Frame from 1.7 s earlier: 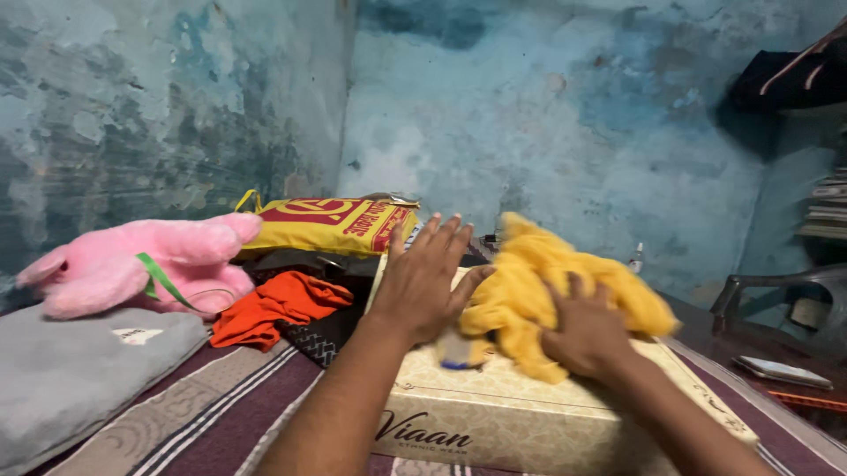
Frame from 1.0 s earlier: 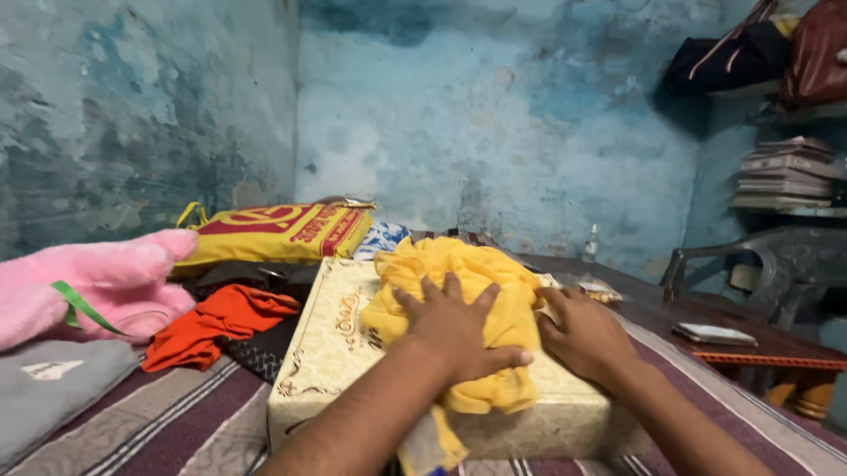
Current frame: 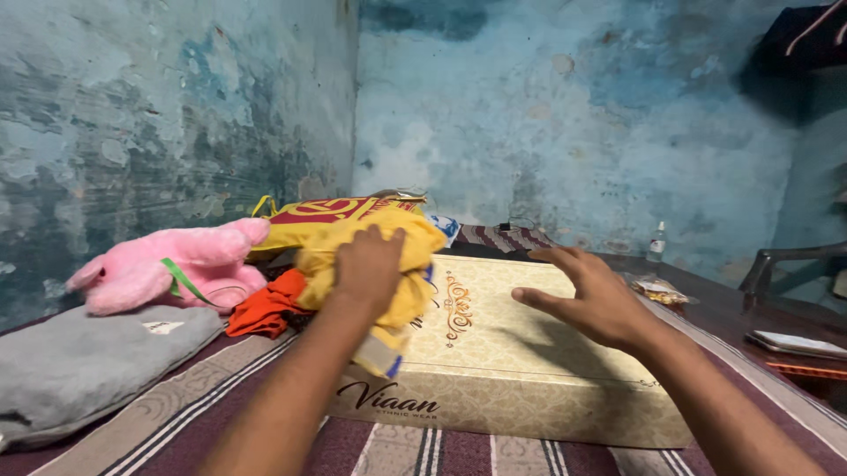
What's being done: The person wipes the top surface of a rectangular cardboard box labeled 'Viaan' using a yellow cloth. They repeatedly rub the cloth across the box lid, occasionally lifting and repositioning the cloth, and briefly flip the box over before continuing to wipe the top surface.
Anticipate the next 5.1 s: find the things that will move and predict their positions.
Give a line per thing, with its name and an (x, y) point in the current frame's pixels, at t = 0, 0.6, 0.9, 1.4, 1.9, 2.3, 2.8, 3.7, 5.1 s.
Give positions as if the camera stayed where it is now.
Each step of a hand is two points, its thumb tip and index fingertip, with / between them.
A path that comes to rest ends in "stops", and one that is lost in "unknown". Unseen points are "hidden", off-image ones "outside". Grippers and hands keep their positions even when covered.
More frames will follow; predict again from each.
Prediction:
yellow cloth with blue border: (371, 275) (222, 307) (233, 298) stops
cream 'Viaan' cardboard box: (503, 341) (503, 341) (502, 337) (527, 354) (518, 273) (620, 201) (457, 258) (508, 311) (515, 315)
left hand: (386, 260)/(396, 233) (266, 291)/(242, 260) (367, 282)/(328, 282) (493, 335)/(451, 271) (632, 446)/(693, 276) (566, 283)/(636, 229) (375, 261)/(406, 205) (416, 280)/(379, 337) (336, 249)/(354, 312)
right hand: (520, 298)/(546, 254) (620, 314)/(653, 325) (628, 310)/(627, 343) (636, 303)/(624, 323) (659, 235)/(622, 242) (694, 199)/(652, 200) (511, 215)/(483, 259) (574, 297)/(597, 325) (641, 280)/(628, 292)

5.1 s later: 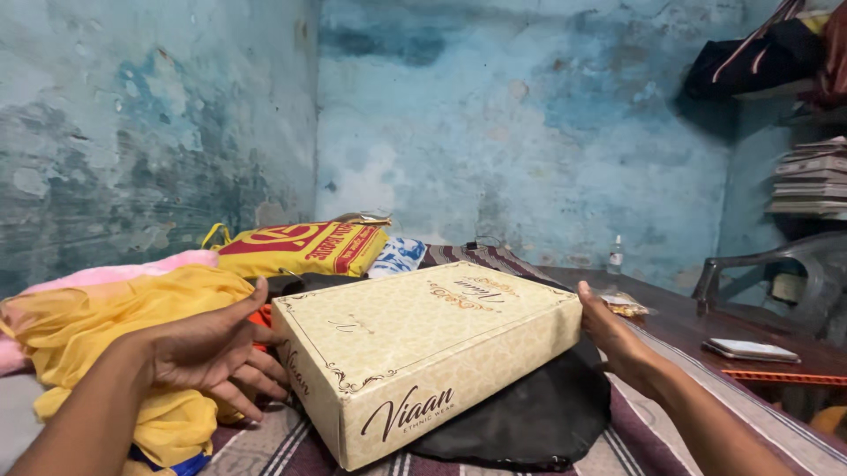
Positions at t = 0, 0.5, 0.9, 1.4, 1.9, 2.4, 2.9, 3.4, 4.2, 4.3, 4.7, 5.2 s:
yellow cloth with blue border: (126, 331) (126, 331) (126, 331) (135, 356) (230, 262) (371, 348) (241, 396) (247, 415) (393, 405) (399, 405) (550, 395) (326, 418)
cream 'Viaan' cardboard box: (430, 346) (394, 355) (398, 367) stops
left hand: (265, 279)/(293, 344) (258, 240)/(298, 315) (306, 262)/(282, 270) (183, 337)/(167, 311) (269, 182)/(245, 180) (427, 191)/(448, 244) (256, 283)/(262, 291) (323, 277)/(329, 284) (348, 389)/(335, 298) (341, 398)/(330, 302) (339, 387)/(323, 298) (326, 273)/(347, 301)
right hand: (583, 288)/(576, 300) (590, 282)/(589, 307) (562, 295)/(594, 310) (486, 330)/(510, 271) (422, 356)/(457, 219) (485, 295)/(484, 200) (313, 450)/(314, 329) (361, 432)/(318, 348) (478, 406)/(450, 322) (480, 404)/(452, 321) (605, 389)/(567, 315) (431, 439)/(406, 309)

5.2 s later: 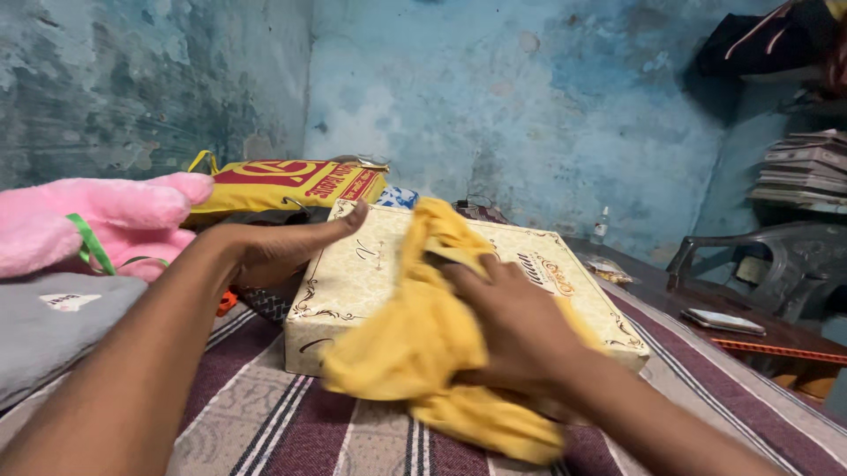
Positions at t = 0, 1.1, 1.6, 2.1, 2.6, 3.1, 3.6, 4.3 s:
yellow cloth with blue border: (430, 331) (554, 342) (527, 341) (332, 326) (530, 341) (513, 287) (525, 276) (428, 295)
left hand: (361, 208)/(367, 245) (365, 265)/(340, 229) (356, 237)/(341, 232) (353, 229)/(343, 260) (367, 261)/(332, 230) (355, 258)/(345, 233) (358, 260)/(352, 237) (367, 229)/(348, 226)
right hand: (454, 382)/(440, 254) (608, 388)/(566, 290) (549, 395)/(523, 288) (327, 360)/(335, 266) (550, 377)/(532, 279) (484, 292)/(498, 220) (487, 272)/(494, 245) (423, 295)/(422, 238)

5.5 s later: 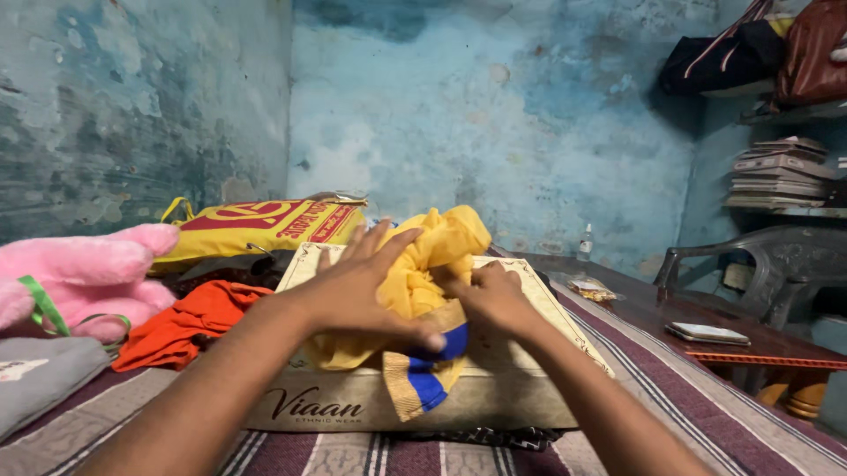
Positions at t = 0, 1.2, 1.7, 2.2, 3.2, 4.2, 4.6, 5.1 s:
yellow cloth with blue border: (417, 291) (343, 256) (437, 268) (360, 282) (346, 267) (542, 296) (400, 280) (523, 282)
left hand: (431, 346)/(417, 229) (396, 292)/(382, 246) (491, 309)/(473, 262) (430, 330)/(415, 285) (414, 299)/(393, 254) (358, 280)/(329, 275) (369, 272)/(313, 251) (371, 282)/(325, 275)
right hand: (445, 277)/(454, 290) (526, 264)/(532, 291) (542, 270)/(543, 295) (541, 268)/(533, 289) (522, 242)/(525, 253) (519, 306)/(537, 265) (353, 316)/(356, 269) (516, 285)/(535, 253)

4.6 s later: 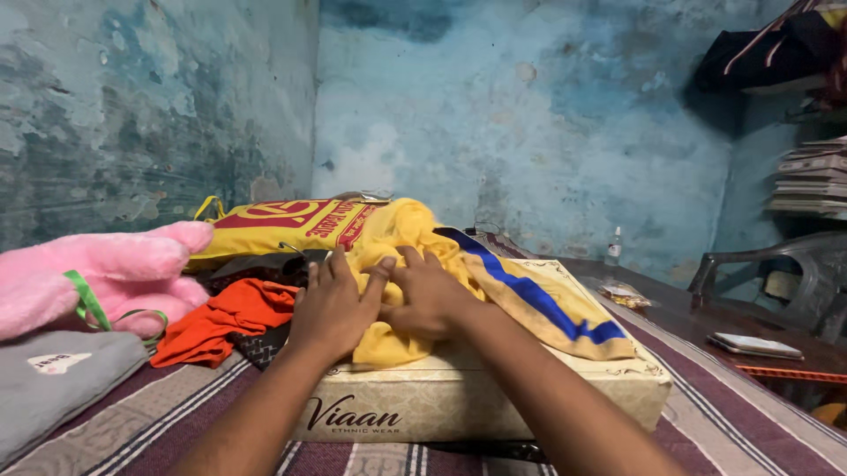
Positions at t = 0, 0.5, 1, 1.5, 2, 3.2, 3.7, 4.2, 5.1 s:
yellow cloth with blue border: (423, 278) (548, 283) (418, 261) (566, 288) (583, 158) (361, 263) (439, 299) (351, 247) (483, 327)
left hand: (394, 269)/(337, 246) (394, 279)/(348, 271) (379, 251)/(339, 253) (398, 266)/(347, 256) (453, 237)/(434, 216) (431, 301)/(408, 241) (495, 335)/(487, 287) (409, 280)/(395, 236) (484, 252)/(495, 278)
right hand: (377, 313)/(379, 265) (540, 286)/(560, 254) (377, 325)/(371, 273) (570, 300)/(583, 265) (647, 151)/(617, 134) (537, 296)/(562, 280) (553, 296)/(567, 288) (560, 301)/(566, 290) (467, 291)/(483, 237)

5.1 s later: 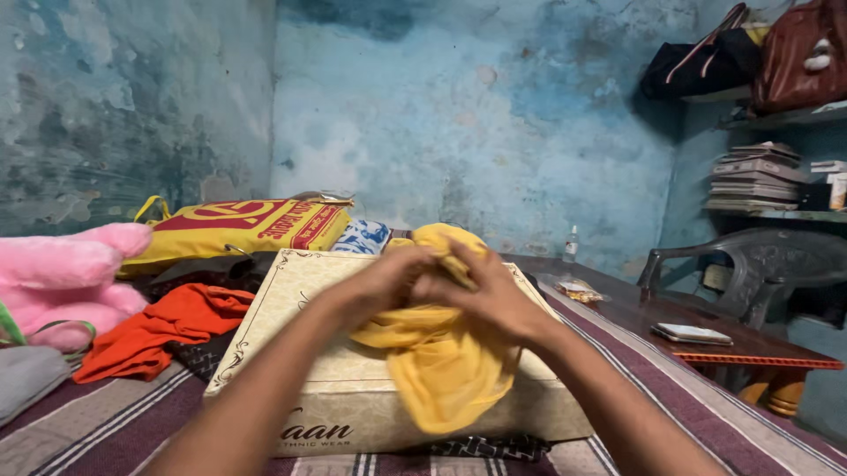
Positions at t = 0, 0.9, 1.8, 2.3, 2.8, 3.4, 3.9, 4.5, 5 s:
yellow cloth with blue border: (443, 328) (438, 294) (392, 274) (522, 272) (365, 283) (480, 281) (460, 291) (394, 330) (533, 294)
left hand: (443, 251)/(455, 278) (332, 266)/(350, 248) (322, 278)/(328, 262) (319, 267)/(314, 256) (343, 239)/(310, 243) (328, 275)/(343, 256) (329, 287)/(334, 272) (312, 301)/(321, 289) (306, 289)/(320, 282)
right hand: (426, 291)/(443, 236) (432, 315)/(435, 247) (377, 301)/(378, 249) (533, 279)/(523, 244) (368, 301)/(348, 266) (493, 300)/(465, 264) (479, 308)/(448, 268) (404, 366)/(381, 296) (535, 316)/(529, 264)

